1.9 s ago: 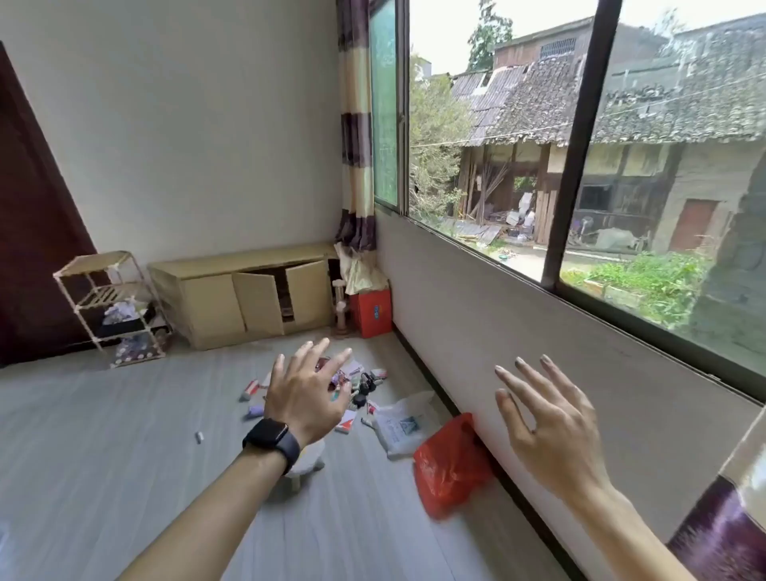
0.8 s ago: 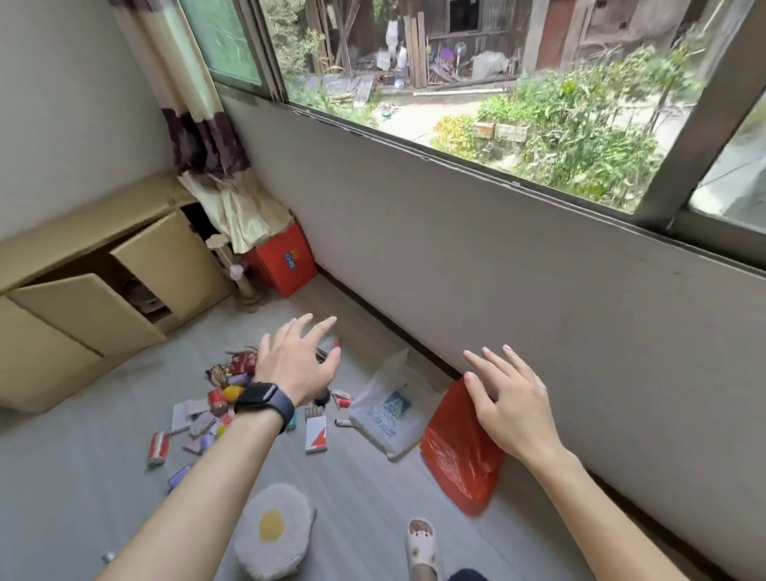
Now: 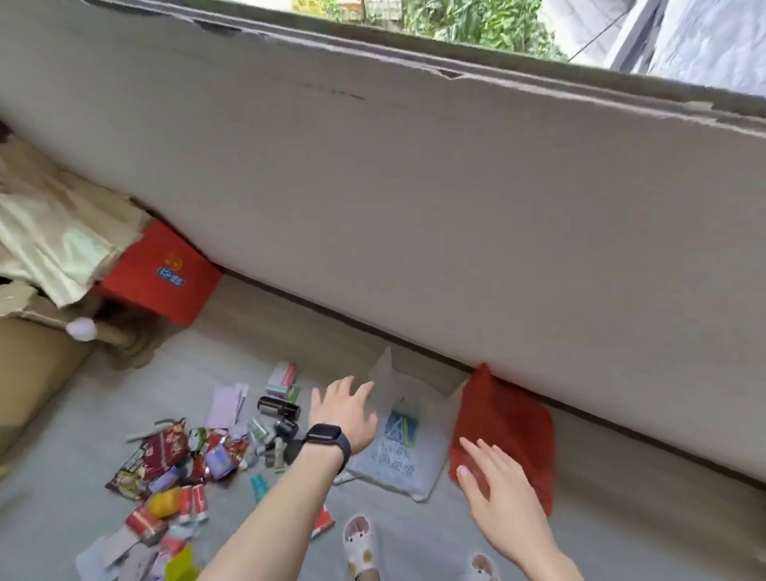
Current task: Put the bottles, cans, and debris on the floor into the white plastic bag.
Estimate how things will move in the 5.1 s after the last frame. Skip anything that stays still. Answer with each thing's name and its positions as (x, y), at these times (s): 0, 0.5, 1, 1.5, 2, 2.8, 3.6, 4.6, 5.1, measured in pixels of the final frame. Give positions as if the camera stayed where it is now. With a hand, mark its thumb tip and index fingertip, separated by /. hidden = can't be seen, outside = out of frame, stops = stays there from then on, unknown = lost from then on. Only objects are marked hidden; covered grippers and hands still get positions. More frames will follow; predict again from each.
white plastic bag: (401, 431) (401, 431) (404, 433) (341, 413) (136, 472) (182, 532) (238, 488) (231, 574) (262, 502)
left hand: (373, 412)/(371, 378) (376, 416)/(379, 395) (395, 383)/(390, 378) (258, 418)/(280, 410) (7, 509)/(17, 504) (83, 567)/(62, 570) (200, 504)/(202, 480) outside/(197, 578) (229, 557)/(229, 519)
right hand: (461, 467)/(461, 435) (418, 436)/(421, 420) (446, 396)/(448, 395) (376, 419)/(374, 399) (149, 471)/(156, 450) (186, 539)/(193, 488) (266, 491)/(242, 483) (284, 567)/(259, 564) (308, 477)/(283, 460)

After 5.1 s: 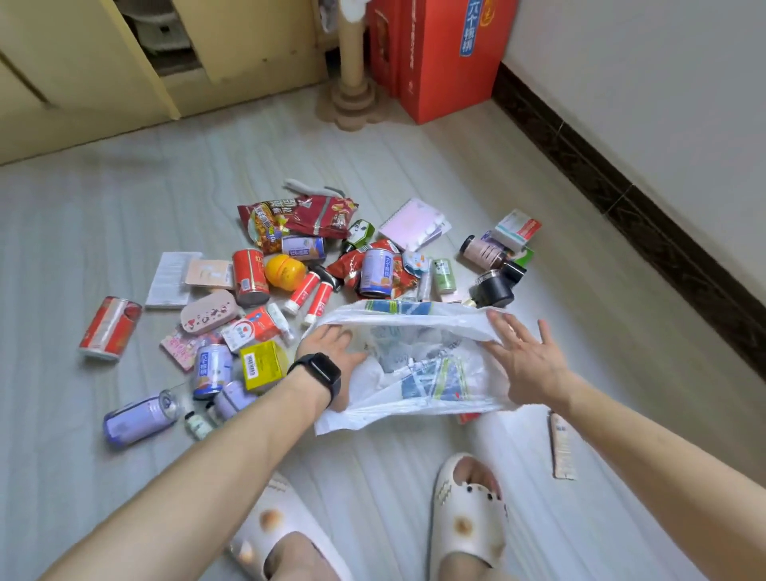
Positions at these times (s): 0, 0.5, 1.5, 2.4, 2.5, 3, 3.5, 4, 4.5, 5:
white plastic bag: (413, 365) (369, 420) (383, 433) (357, 438) (359, 437) (368, 438) stops
teal bottle: (395, 339) (395, 339) (395, 339) (395, 339) (395, 339) (395, 339) (392, 334) (359, 382) (364, 386) (357, 387)
purple drink can: (233, 401) (233, 401) (233, 401) (233, 401) (233, 401) (233, 401) (240, 407) (211, 372) (327, 390) (326, 391)
left hand: (340, 393)/(366, 346) (255, 476)/(304, 416) (307, 427)/(322, 380) (306, 458)/(325, 385) (308, 446)/(322, 391) (283, 339)/(282, 339) (256, 391)/(207, 395) (236, 376)/(200, 354) (334, 405)/(326, 367) (269, 390)/(267, 350)
right hand: (513, 387)/(481, 334) (493, 436)/(450, 373) (424, 445)/(419, 395) (399, 464)/(387, 400) (403, 470)/(388, 400) (390, 359)/(391, 346) (378, 339)/(406, 308) (345, 384)/(364, 368) (354, 401)/(357, 375) (330, 397)/(323, 354)

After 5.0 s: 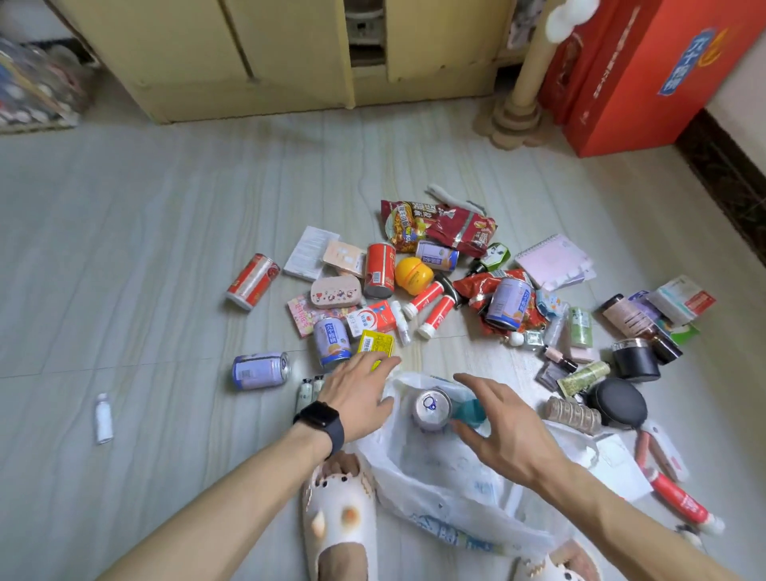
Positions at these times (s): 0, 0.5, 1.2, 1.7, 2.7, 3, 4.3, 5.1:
purple drink can: (261, 370) (262, 370) (271, 358) (407, 387) (424, 451) stops
purple drink can: (332, 341) (332, 341) (322, 312) (468, 427) (463, 463) stops
red can: (254, 280) (254, 280) (254, 280) (254, 280) (254, 280) (254, 280) (264, 279) (463, 410)
red can: (379, 270) (379, 270) (379, 270) (379, 270) (379, 270) (379, 270) (376, 263) (563, 476)
left hand: (392, 393)/(397, 352) (258, 357)/(232, 374) (288, 352)/(257, 360) (407, 414)/(398, 361) (400, 517)/(432, 429) (420, 497)/(436, 425) (273, 301)/(249, 256) (456, 436)/(453, 374)
right hand: (456, 424)/(456, 377) (324, 365)/(329, 336) (314, 323)/(340, 308) (443, 459)/(478, 400) (449, 513)/(487, 434) (458, 508)/(482, 428) (366, 275)/(390, 270) (541, 492)/(565, 445)

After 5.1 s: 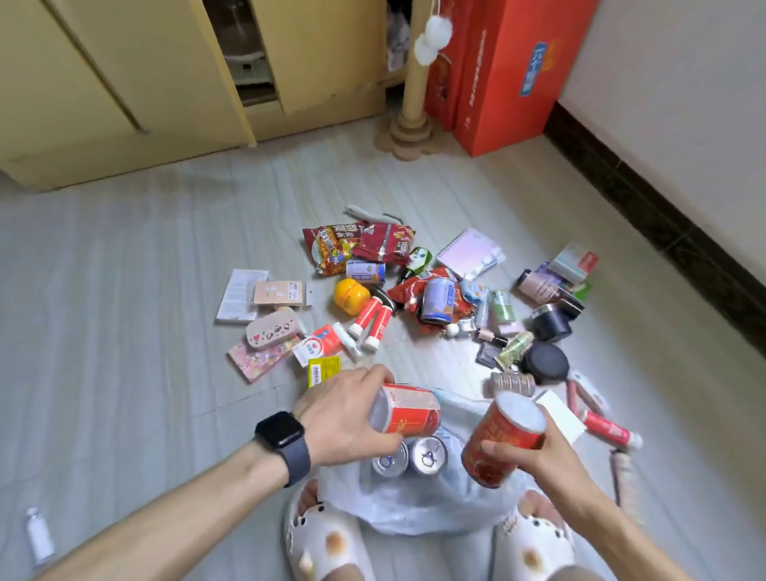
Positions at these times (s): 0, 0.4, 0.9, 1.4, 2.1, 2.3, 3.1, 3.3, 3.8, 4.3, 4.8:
purple drink can: (365, 271) (365, 271) (365, 271) (365, 271) (365, 271) (365, 271) (352, 265) (357, 290) (384, 495) (376, 504) (377, 526)
purple drink can: (438, 300) (438, 300) (438, 300) (438, 300) (438, 300) (433, 293) (447, 298) (461, 316) (447, 498) (429, 508) (428, 502)
red can: (406, 410) (485, 423) (460, 423) (453, 419) stops
red can: (503, 440) (513, 467) (474, 461) stops
left hand: (404, 436)/(391, 380) (480, 441)/(483, 398) (459, 442)/(463, 402) (448, 424)/(451, 374) (416, 340)/(411, 317) (370, 293)/(354, 269) (362, 278)/(339, 251) (369, 311)/(347, 275) (382, 521)/(382, 459) (370, 528)/(372, 472) (381, 547)/(371, 493)
right hand: (484, 461)/(499, 412) (497, 494)/(518, 445) (472, 478)/(471, 430) (473, 449)/(469, 407) (434, 309)/(446, 282) (413, 297)/(444, 270) (435, 320)/(448, 277) (441, 342)/(463, 294) (433, 529)/(446, 469) (429, 546)/(434, 485) (417, 525)/(433, 479)

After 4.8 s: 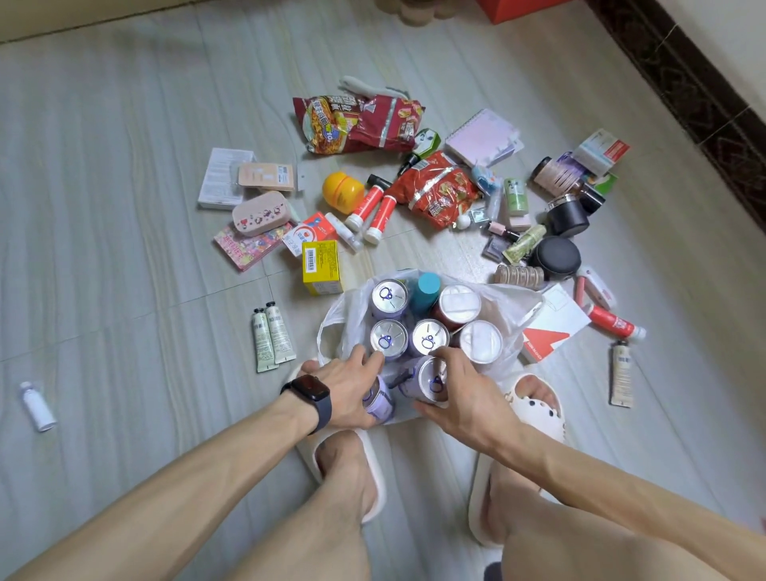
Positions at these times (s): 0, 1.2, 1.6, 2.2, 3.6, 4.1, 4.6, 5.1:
purple drink can: (376, 399) (383, 379) (383, 379) hidden hidden hidden hidden hidden
small white bottle: (37, 407) (37, 407) (37, 407) (37, 407) (37, 407) (26, 396) (133, 344) (301, 200)
pale green tube: (280, 333) (280, 333) (280, 333) (280, 333) (280, 333) (268, 318) (267, 297) (383, 239)
pale green tube: (263, 340) (263, 340) (263, 340) (263, 340) (263, 340) (254, 339) (277, 322) (301, 304)
left hand: (379, 417)/(370, 371) (350, 327)/(351, 347) (350, 316)/(343, 334) (391, 296)/(387, 224) (7, 320)/outside (64, 395)/(42, 378) (117, 362)/(132, 339) (274, 232)/(291, 177)
right hand: (417, 397)/(434, 357) (532, 311)/(531, 325) (566, 310)/(568, 340) (581, 295)/(631, 238) (229, 345)/(201, 311) (225, 352)/(236, 327) (257, 320)/(251, 311) (352, 251)/(369, 231)

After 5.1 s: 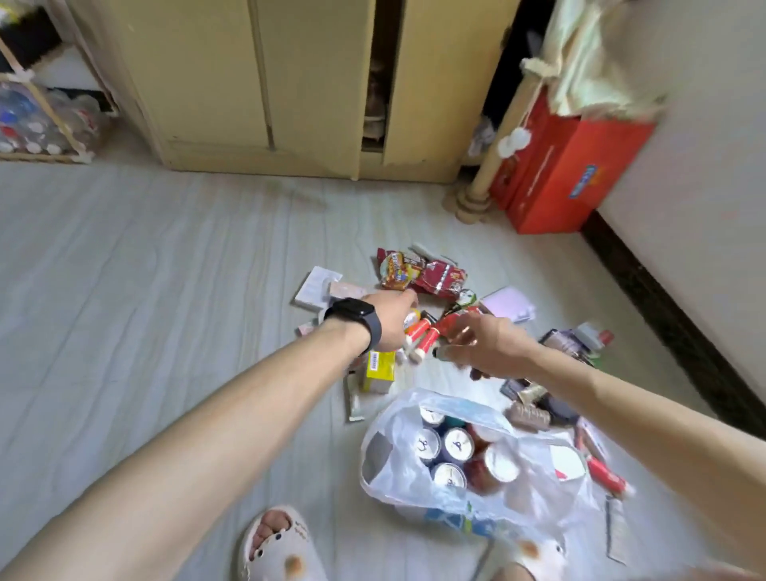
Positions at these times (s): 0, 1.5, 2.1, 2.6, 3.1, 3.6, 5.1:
white plastic bag: (467, 467) (435, 456) (432, 469) (438, 471) (441, 476) (434, 478) (450, 463)
small white bottle: (410, 319) hidden (465, 467) stops
pale green tube: (452, 353) hidden (487, 477) stops
cream tube with black cap: (616, 528) (613, 514) (579, 446) hidden hidden hidden hidden
flat white and red box: (567, 464) (567, 464) (567, 464) (567, 464) (565, 453) (558, 449) (451, 441)
left hand: (396, 333)/(409, 305) (564, 480)/(567, 438) (460, 446)/(483, 421) (464, 488)/(464, 427) (470, 453)/(473, 416) (467, 452)/(471, 414) (435, 428)/(442, 401)
right hand: (443, 354)/(452, 345) (602, 529)/(612, 505) (589, 464)/(588, 448) (501, 483)/(489, 462) (572, 449)/(585, 461) (543, 464)/(566, 436) (508, 460)/(511, 415)

